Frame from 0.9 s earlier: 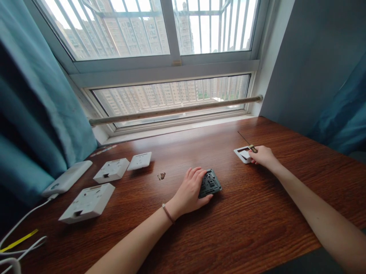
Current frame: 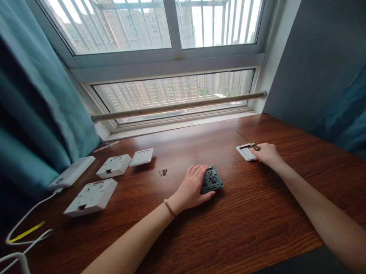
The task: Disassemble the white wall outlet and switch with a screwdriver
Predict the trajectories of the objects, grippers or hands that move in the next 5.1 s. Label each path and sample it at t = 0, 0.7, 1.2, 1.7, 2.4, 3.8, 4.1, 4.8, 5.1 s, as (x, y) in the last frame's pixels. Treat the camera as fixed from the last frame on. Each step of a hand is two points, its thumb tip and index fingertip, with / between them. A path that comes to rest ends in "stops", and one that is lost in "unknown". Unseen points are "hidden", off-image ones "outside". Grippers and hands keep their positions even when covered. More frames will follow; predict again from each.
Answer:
yellow and grey screwdriver: (253, 145) (239, 156) (239, 157) (240, 156) (243, 157) stops
dark grey switch module: (210, 180) (210, 180) (210, 180) (211, 180) (210, 176) (221, 159) (226, 157) (229, 155) (228, 155)
white mounting box: (91, 197) (91, 197) (91, 197) (91, 197) (91, 197) (100, 192) (108, 176) (211, 177) (211, 177)
right hand: (251, 150)/(252, 153) (237, 157)/(239, 160) (239, 159)/(239, 158) (239, 158)/(241, 157) (229, 161)/(227, 161) (227, 166)/(224, 163) (229, 165)/(227, 165) (231, 165)/(229, 164) (230, 165)/(230, 166)

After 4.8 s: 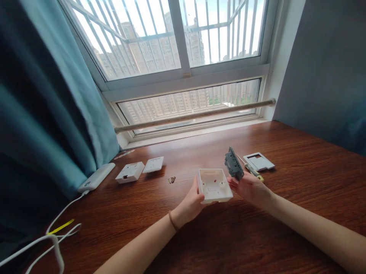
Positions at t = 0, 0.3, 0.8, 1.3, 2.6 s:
dark grey switch module: (234, 164) (233, 164) (231, 165) (220, 179) (219, 188)
white mounting box: (214, 186) (215, 186) (215, 187) (217, 193) (218, 192)
left hand: (204, 194)/(211, 174) (212, 198)/(205, 173) (218, 208)/(210, 178) (222, 209)/(215, 181) (218, 204)/(207, 177)
right hand: (236, 175)/(234, 174) (235, 175)/(235, 176) (234, 175)/(233, 175) (228, 181)/(228, 182) (226, 191)/(226, 178)

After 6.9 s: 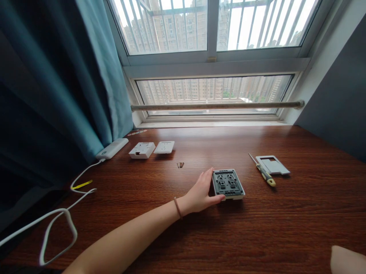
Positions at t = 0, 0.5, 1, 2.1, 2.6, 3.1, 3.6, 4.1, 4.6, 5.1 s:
yellow and grey screwdriver: (262, 170) (262, 170) (262, 171) (259, 166) (263, 159) (265, 160) (267, 158) (237, 148) (233, 151) (231, 152)
small metal screw: hidden hidden (178, 164) (213, 172) (217, 174) (218, 177) stops
left hand: (223, 198)/(216, 169) (178, 160)/(176, 162) (178, 164)/(176, 167) (214, 173)/(213, 175) (218, 176)/(218, 178) (219, 178)/(219, 180) (219, 181)/(217, 181) stops

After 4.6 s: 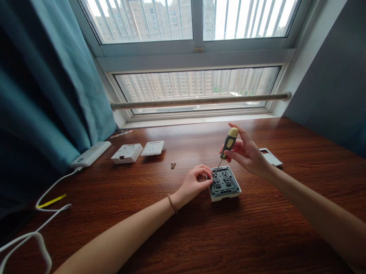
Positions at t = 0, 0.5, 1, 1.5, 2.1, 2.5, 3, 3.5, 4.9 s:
yellow and grey screwdriver: (226, 148) (225, 149) (223, 152) (225, 154) (226, 155) (223, 155) (222, 156) (222, 157) (225, 162)
left hand: (214, 181)/(212, 181) (214, 181)/(212, 181) (214, 181)/(212, 181) (214, 181)/(213, 181) (214, 181)/(213, 181) (214, 181)/(213, 180) (218, 195)/(216, 171) (220, 201)/(216, 168) (221, 201)/(217, 168)
right hand: (226, 153)/(229, 125) (225, 156)/(227, 128) (224, 159)/(227, 127) (229, 152)/(229, 134) (230, 150)/(236, 138) (233, 149)/(227, 135) (229, 150)/(229, 138) (233, 150)/(224, 138) (225, 159)/(226, 151)

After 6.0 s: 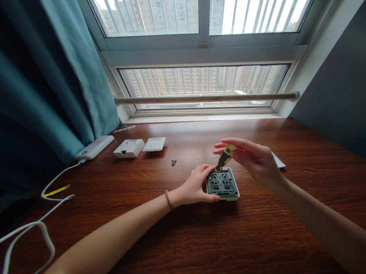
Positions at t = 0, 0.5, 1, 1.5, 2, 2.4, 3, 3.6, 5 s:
right hand: (232, 155)/(224, 142) (231, 153)/(227, 135) (229, 158)/(227, 144) (231, 154)/(227, 138) (229, 154)/(228, 142) (232, 154)/(228, 146) (238, 154)/(224, 140) (239, 152)/(227, 138) (230, 152)/(229, 146)

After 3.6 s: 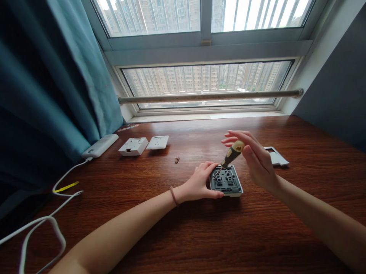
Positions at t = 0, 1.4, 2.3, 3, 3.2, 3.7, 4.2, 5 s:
right hand: (243, 148)/(230, 134) (234, 148)/(232, 142) (237, 153)/(232, 130) (236, 153)/(229, 134) (234, 156)/(226, 138) (227, 160)/(234, 146) (233, 155)/(229, 139) (229, 157)/(230, 140)

